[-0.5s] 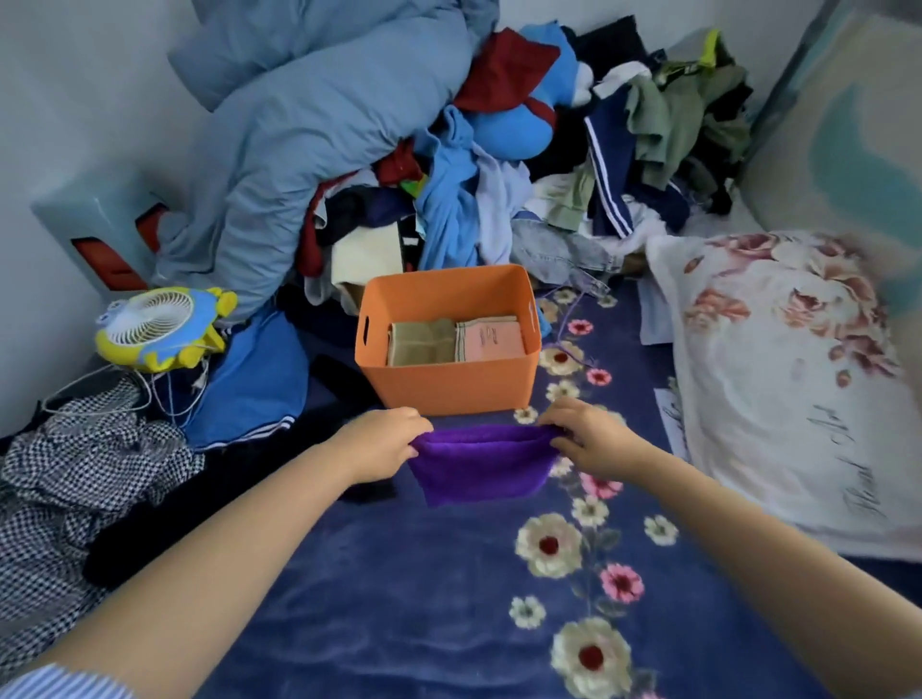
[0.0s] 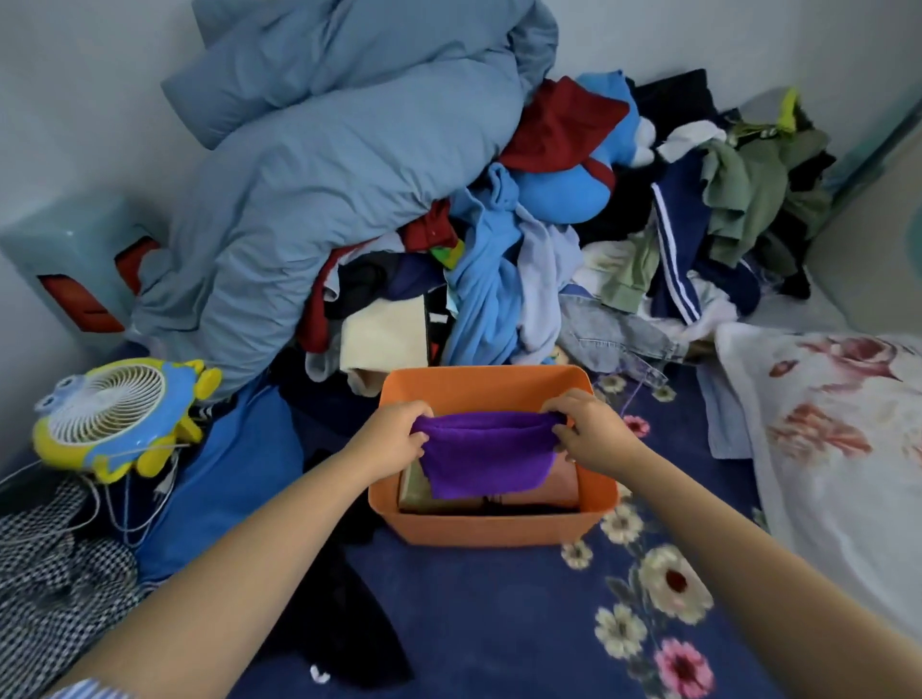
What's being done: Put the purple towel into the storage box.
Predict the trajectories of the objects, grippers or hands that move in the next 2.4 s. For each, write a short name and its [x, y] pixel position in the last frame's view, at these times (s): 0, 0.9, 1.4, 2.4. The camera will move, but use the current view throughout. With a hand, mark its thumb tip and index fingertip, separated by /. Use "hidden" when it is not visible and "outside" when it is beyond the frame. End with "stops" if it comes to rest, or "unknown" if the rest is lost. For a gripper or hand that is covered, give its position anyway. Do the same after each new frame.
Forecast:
purple towel: [488, 453] [451, 455] [452, 460] [446, 448]
left hand: [421, 430]/[434, 430] [416, 493]/[416, 490] [421, 456]/[413, 454] [422, 479]/[427, 473]
right hand: [558, 423]/[540, 410] [483, 498]/[478, 497] [476, 444]/[491, 427] [488, 376]/[490, 382]

